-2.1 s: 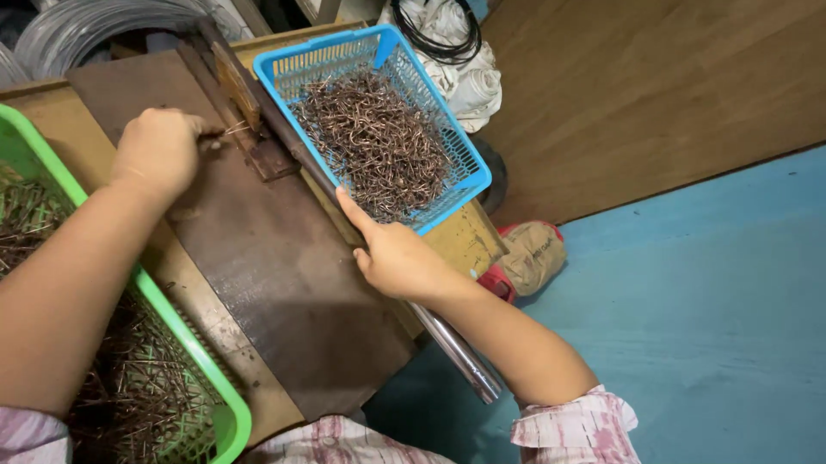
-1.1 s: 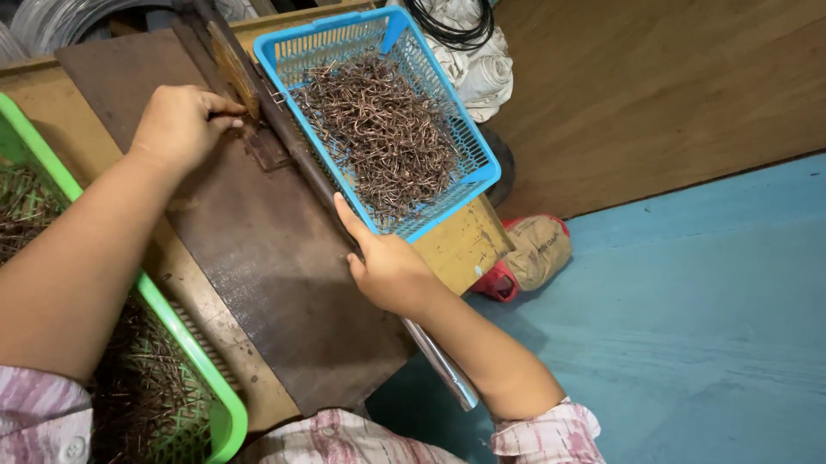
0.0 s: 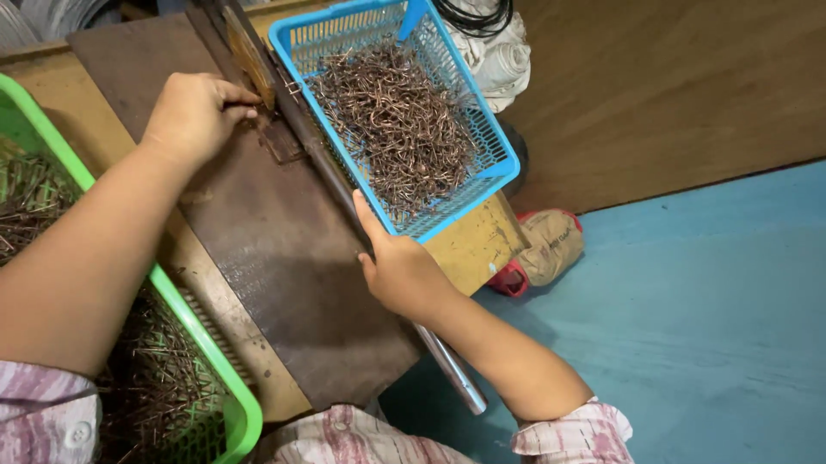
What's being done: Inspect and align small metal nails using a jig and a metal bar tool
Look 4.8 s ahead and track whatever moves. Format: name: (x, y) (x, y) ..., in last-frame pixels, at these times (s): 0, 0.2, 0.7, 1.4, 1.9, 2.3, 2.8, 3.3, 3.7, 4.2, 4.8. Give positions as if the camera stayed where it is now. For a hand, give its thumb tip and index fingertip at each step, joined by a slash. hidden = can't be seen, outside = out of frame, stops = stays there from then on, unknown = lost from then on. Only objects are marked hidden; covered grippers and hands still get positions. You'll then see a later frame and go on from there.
long metal lever bar: (347, 208) (347, 207) (354, 213) (352, 204) (352, 209) (347, 205) (352, 204) (352, 210) (347, 204) (345, 203) (369, 172)
small copper-colored wire nail: (270, 99) (269, 101) (276, 121) (276, 121) (276, 121) (276, 121) (276, 121) (269, 114) (264, 109) (267, 107) (291, 143)
left hand: (251, 110)/(256, 96) (254, 111)/(257, 98) (367, 164)/(359, 126) (419, 193)/(418, 154) (411, 194)/(415, 159) (413, 191)/(411, 152) (424, 199)/(418, 153) (247, 107)/(194, 57) (246, 114)/(240, 101) (249, 113)/(245, 105) (270, 159)/(267, 153)
right hand: (363, 260)/(358, 194) (363, 260)/(357, 195) (347, 260)/(370, 238) (356, 251)/(373, 243) (367, 254)/(376, 255) (365, 252)/(374, 244) (369, 248)/(375, 243) (366, 262)/(357, 203) (367, 257)/(355, 202) (365, 259)/(355, 199) (371, 221)/(367, 131)

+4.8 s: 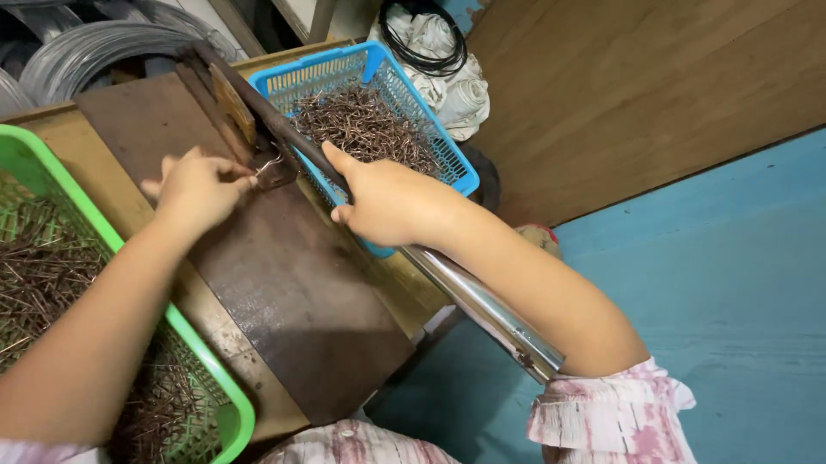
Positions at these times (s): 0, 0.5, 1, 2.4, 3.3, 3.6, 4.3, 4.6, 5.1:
long metal lever bar: (333, 178) (327, 226) (329, 228) (339, 230) (340, 210) (343, 216) (344, 217) (342, 221) (338, 221)
small copper-colored wire nail: (267, 166) (288, 167) (277, 175) hidden hidden hidden hidden hidden hidden
left hand: (250, 184)/(247, 179) (272, 206)/(269, 194) (252, 204)/(243, 206) (191, 351)/(94, 301) (158, 353)/(27, 309) (94, 383)/(44, 324) outside outside (6, 357)/outside
right hand: (337, 217)/(329, 145) (333, 265)/(334, 216) (336, 262)/(337, 216) (337, 258)/(333, 210) (348, 243)/(343, 199) (352, 250)/(346, 208) (352, 248)/(347, 205) (346, 253)/(339, 209) (344, 254)/(337, 210)

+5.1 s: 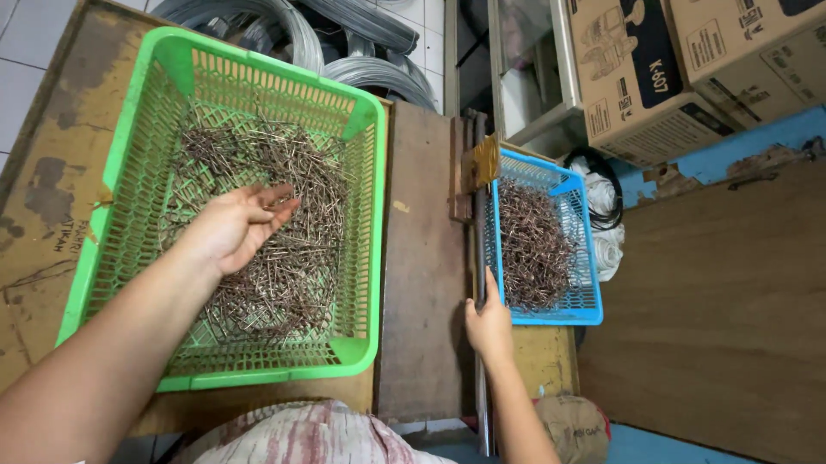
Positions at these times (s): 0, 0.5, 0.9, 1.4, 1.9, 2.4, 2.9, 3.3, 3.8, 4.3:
long metal lever bar: (480, 276) (477, 275) (492, 265) (509, 258) (501, 261) (490, 263) (482, 269) (478, 274) (477, 274) (472, 269)
small copper-colored wire nail: (284, 202) (350, 222) (437, 186) (449, 178) (456, 180) (460, 181) (467, 183) stops
left hand: (270, 213)/(269, 184) (333, 240)/(339, 219) (410, 190)/(419, 189) (425, 173)/(432, 177) (433, 180)/(446, 178) (435, 179)/(448, 179) (438, 168)/(440, 145) (434, 167)/(442, 135) (545, 290)/(548, 263) (536, 294)/(543, 267)
right hand: (467, 303)/(484, 268) (461, 306)/(486, 263) (480, 306)/(498, 258) (497, 303)/(511, 252) (489, 305)/(504, 257) (481, 304)/(495, 259) (473, 303)/(491, 271) (469, 305)/(486, 282) (464, 303)/(471, 316) (457, 301)/(461, 316)

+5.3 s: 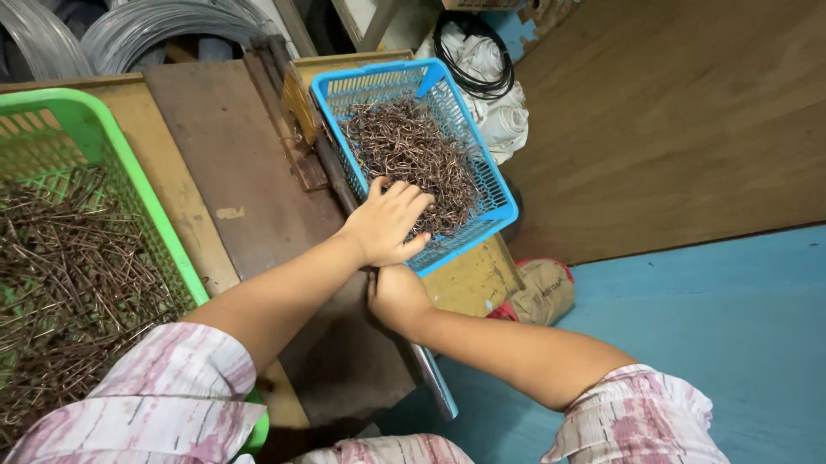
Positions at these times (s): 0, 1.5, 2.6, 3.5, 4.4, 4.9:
small copper-colored wire nail: (302, 139) hidden (295, 144) (288, 147) (322, 169) (326, 172)
left hand: (431, 239)/(428, 204) (356, 175)/(351, 147) (277, 148)/(274, 142) (276, 155)/(271, 150) (312, 213)/(308, 205) (280, 203)/(278, 197)
right hand: (365, 270)/(376, 284) (371, 282)/(380, 241) (370, 288)/(366, 230) (368, 291)/(365, 228) (367, 285)/(371, 229) (364, 282)/(368, 232)

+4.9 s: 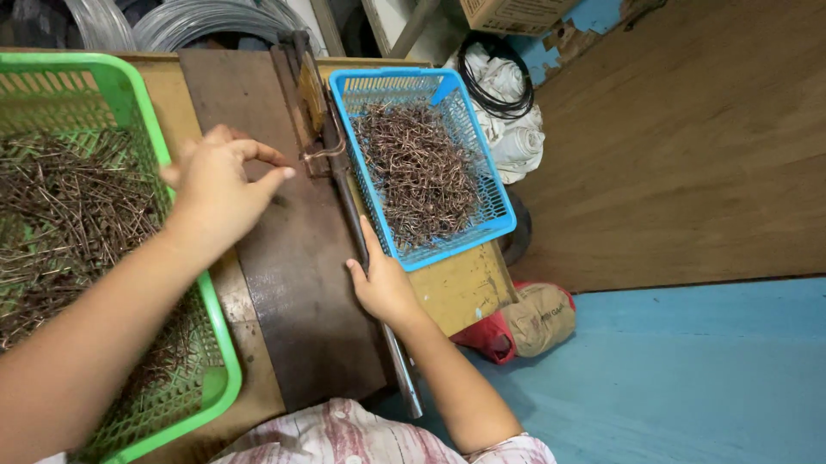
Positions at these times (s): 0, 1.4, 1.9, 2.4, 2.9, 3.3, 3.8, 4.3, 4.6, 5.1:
left hand: (278, 174)/(277, 168) (169, 263)/(53, 213) (164, 252)/(61, 204) (172, 257)/(94, 213) (152, 280)/(107, 236) (129, 279)/(128, 244) (113, 268)/(127, 244) (69, 243)/(59, 219) (83, 209)/(57, 227) (176, 326)/(128, 246)
right hand: (352, 266)/(363, 219) (349, 267)/(365, 214) (361, 255)/(368, 204) (360, 254)/(374, 202) (362, 258)/(376, 206) (358, 254)/(373, 203) stops

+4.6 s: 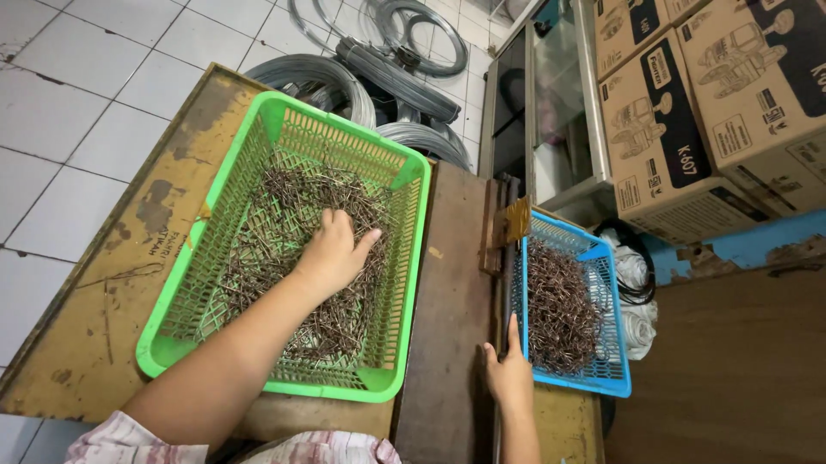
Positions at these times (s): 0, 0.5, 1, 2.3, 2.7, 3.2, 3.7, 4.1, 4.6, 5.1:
left hand: (380, 231)/(351, 233) (355, 328)/(353, 261) (354, 325)/(359, 279) (334, 275)/(343, 284) (350, 264)/(361, 262) (377, 269)/(364, 238) (342, 276)/(354, 274) (373, 248)/(371, 245) (363, 248)/(386, 246) (379, 266)/(373, 245)

